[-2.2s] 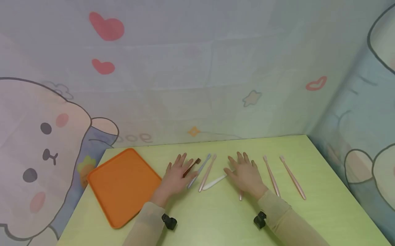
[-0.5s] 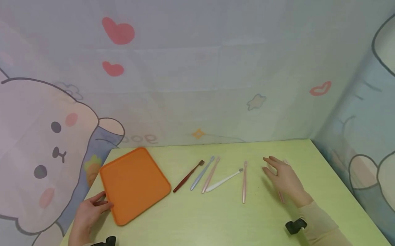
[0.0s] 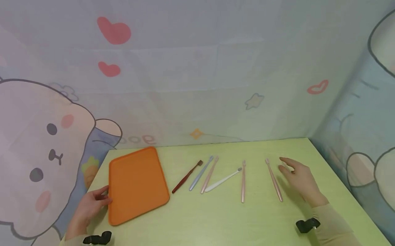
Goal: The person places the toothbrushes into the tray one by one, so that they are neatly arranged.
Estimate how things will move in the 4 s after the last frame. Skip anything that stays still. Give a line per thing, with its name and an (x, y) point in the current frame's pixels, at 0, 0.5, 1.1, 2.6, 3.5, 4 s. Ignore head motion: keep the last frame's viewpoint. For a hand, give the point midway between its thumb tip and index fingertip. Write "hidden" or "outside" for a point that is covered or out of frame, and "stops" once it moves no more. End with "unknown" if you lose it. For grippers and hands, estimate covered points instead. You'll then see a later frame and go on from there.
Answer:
pink toothbrush: (295, 180) (295, 180) (294, 180) (279, 174) (243, 168) (214, 170)
right hand: (273, 159) (288, 168) (287, 174) (272, 169) (238, 163) (211, 163)

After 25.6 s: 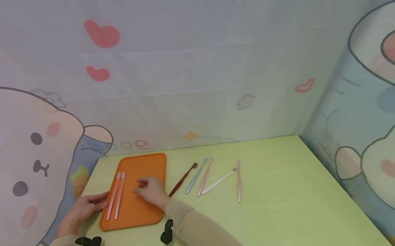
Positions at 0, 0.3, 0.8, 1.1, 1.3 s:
right hand: (138, 182) (148, 176) (166, 168) (176, 165) (183, 165)

